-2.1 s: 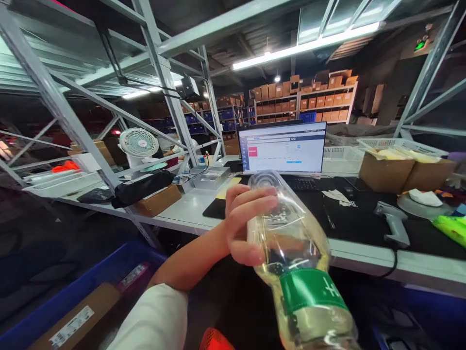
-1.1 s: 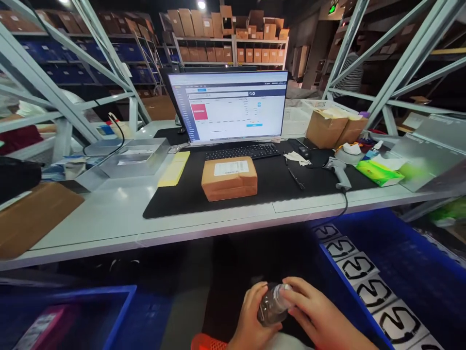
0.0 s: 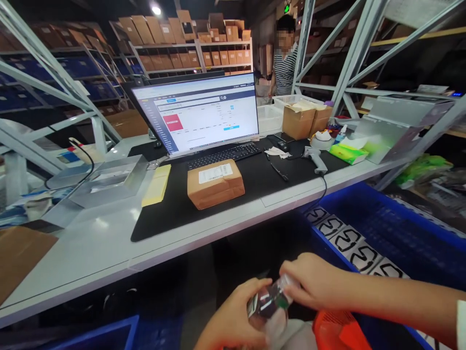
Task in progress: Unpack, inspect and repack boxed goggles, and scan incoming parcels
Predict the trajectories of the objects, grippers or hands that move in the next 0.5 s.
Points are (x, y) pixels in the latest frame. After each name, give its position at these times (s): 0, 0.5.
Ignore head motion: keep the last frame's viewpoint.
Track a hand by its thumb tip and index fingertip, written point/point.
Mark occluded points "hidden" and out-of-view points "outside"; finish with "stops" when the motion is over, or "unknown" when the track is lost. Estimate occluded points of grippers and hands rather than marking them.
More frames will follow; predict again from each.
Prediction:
clear plastic bottle with green label: (268, 305) (301, 285)
small bottle cap: (287, 286) (314, 264)
left hand: (266, 347)/(270, 282) (310, 315)/(298, 263)
right hand: (285, 287)/(285, 284) (309, 258)/(309, 262)

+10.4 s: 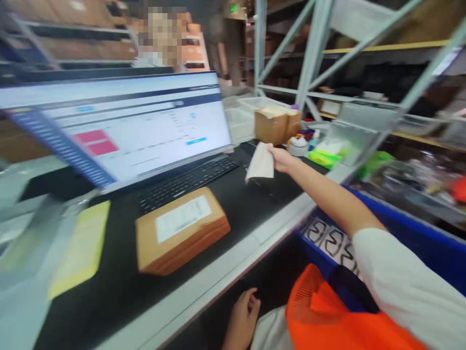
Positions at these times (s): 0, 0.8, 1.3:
white paper tissue: (260, 163) (252, 168) (252, 168)
right hand: (265, 149)/(260, 151) (260, 151)/(259, 151) (254, 157)/(257, 148)

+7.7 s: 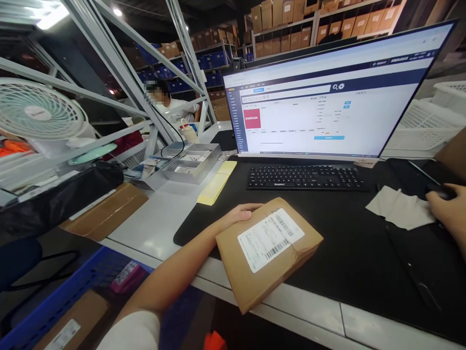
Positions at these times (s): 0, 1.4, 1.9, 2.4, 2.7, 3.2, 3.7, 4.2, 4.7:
brown parcel with white shipping label: (268, 250) (272, 249) (271, 249) (265, 251) stops
black computer mouse: (443, 193) hidden hidden (438, 192) (431, 191) stops
left hand: (254, 215)/(267, 208) (253, 217)/(265, 209) (254, 216)/(262, 209) (254, 216)/(259, 216) (254, 214)/(256, 222) (241, 221)/(240, 231) (246, 221)/(254, 223) (251, 216)/(264, 216) (253, 217)/(267, 215)

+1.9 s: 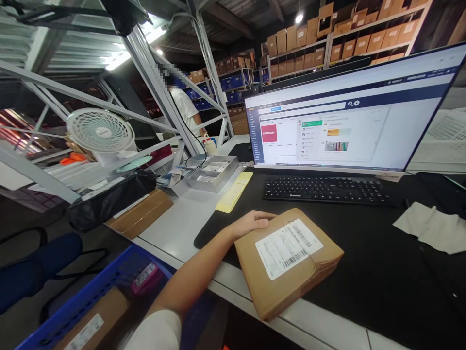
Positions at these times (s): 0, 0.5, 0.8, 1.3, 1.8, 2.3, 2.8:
brown parcel with white shipping label: (288, 259) (282, 261) (275, 261) (277, 260) stops
left hand: (271, 224)/(279, 218) (272, 224)/(276, 225) (271, 222)/(272, 230) (259, 228)/(257, 238) (264, 228)/(271, 232) (269, 223)/(280, 225) (271, 224)/(284, 224)

